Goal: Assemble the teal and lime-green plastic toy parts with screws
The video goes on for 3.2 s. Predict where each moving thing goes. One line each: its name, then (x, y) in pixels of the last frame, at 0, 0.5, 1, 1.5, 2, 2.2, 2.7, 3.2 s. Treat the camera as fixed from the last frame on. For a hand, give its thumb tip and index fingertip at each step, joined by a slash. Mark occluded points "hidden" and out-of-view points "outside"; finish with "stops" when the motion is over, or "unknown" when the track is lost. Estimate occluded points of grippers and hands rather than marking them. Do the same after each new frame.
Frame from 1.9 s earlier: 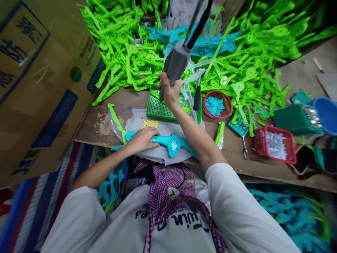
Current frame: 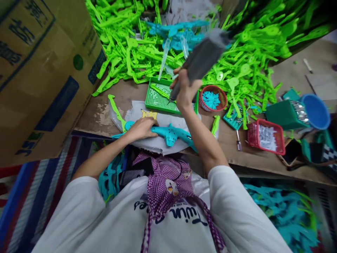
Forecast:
grey electric screwdriver: (199, 62) (186, 55) (185, 56) (183, 55) (210, 55) (196, 90) (178, 102) (171, 103)
left hand: (156, 135)/(158, 129) (157, 136)/(158, 129) (157, 135)/(157, 129) (157, 135)/(157, 129) (157, 131)/(157, 120) (146, 137)/(147, 123) (143, 138)/(145, 126) (144, 139)/(145, 126)
right hand: (184, 74)/(175, 82) (172, 60)/(167, 68) (175, 64)/(167, 71) (173, 61)/(166, 71) (192, 60)/(178, 66) (180, 99)/(165, 98) (163, 114)/(155, 111) (152, 116)/(152, 117)

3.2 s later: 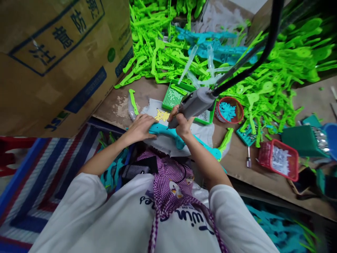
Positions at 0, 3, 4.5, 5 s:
grey electric screwdriver: (194, 105) (231, 173) (234, 142) (219, 148)
teal and lime-green toy bow: (178, 138) hidden (174, 125) (172, 124)
right hand: (174, 113)/(171, 116) (208, 172)/(196, 138) (214, 147)/(191, 125) (199, 153)/(184, 130)

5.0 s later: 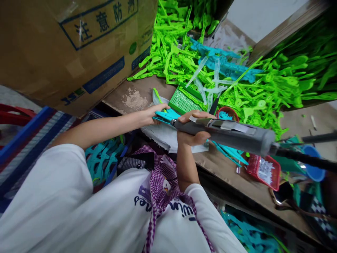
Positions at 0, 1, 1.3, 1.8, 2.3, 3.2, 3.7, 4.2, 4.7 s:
grey electric screwdriver: (225, 134) (231, 137) (236, 140) (230, 136) (234, 137) (219, 69) (218, 68) (218, 69) (229, 90)
teal and lime-green toy bow: (177, 120) (179, 120) (178, 119) (179, 118) (179, 119) (194, 130) (195, 129) (195, 130) (199, 131)
left hand: (170, 108)/(169, 111) (170, 108)/(168, 112) (170, 108)/(169, 111) (169, 107)/(167, 110) (170, 107)/(168, 110) (166, 118)/(161, 110) stops
right hand: (208, 137)/(195, 119) (218, 139)/(205, 121) (217, 140)/(204, 120) (216, 140)/(206, 117) (218, 139)/(203, 117) (213, 70)/(198, 76) (209, 69)/(198, 76) (210, 68)/(199, 74) (213, 92)/(196, 92)

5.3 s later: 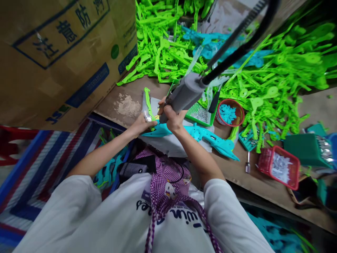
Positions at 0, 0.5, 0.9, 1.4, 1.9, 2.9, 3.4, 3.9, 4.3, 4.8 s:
grey electric screwdriver: (183, 96) (186, 97) (210, 66) (206, 63) (239, 79) (173, 109) (174, 110) (167, 109) (226, 71) (221, 65)
teal and lime-green toy bow: (195, 134) (192, 132) (190, 132) (190, 130) (189, 131) (192, 133) (192, 133) (193, 133) stops
right hand: (162, 106)/(158, 105) (171, 104)/(165, 105) (198, 65)/(188, 73) (191, 66)/(184, 73) (212, 84)/(192, 84) (151, 121)/(151, 114) (153, 122)/(151, 115) (144, 121)/(149, 117) (212, 69)/(200, 75) (210, 67)/(198, 77)

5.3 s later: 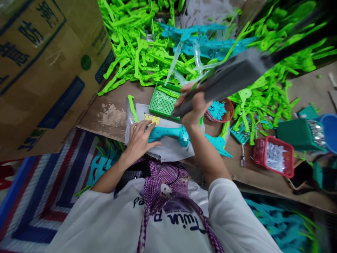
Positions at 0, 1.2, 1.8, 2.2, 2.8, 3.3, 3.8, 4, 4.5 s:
grey electric screwdriver: (221, 82) (181, 63) (181, 64) (183, 62) (221, 109) (261, 126) (258, 125) (257, 124) (220, 113)
teal and lime-green toy bow: (183, 136) (180, 135) (179, 135) (180, 136) (182, 139) (177, 135) (173, 135) stops
left hand: (159, 142)/(156, 126) (161, 137)/(159, 127) (161, 138)/(159, 126) (160, 138)/(158, 127) (165, 136)/(165, 130) (165, 137)/(167, 129) (162, 136)/(164, 129) stops
right hand: (196, 93)/(182, 90) (164, 66)/(159, 73) (164, 69)/(159, 76) (169, 64)/(162, 68) (201, 119)/(188, 111) (227, 127)/(205, 116) unknown

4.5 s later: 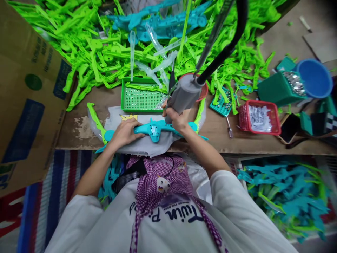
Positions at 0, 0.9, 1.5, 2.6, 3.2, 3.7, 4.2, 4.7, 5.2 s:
grey electric screwdriver: (183, 96) (178, 97) (174, 98) (137, 71) (97, 17) stops
small teal plastic cover: hidden hidden hidden (197, 100) (172, 123) (170, 124) (167, 121) (171, 122) (171, 122)
left hand: (143, 135)/(143, 127) (145, 134)/(143, 126) (176, 127)/(170, 93) (155, 112)/(152, 99) (145, 129)/(141, 117) (143, 133)/(143, 128) stops

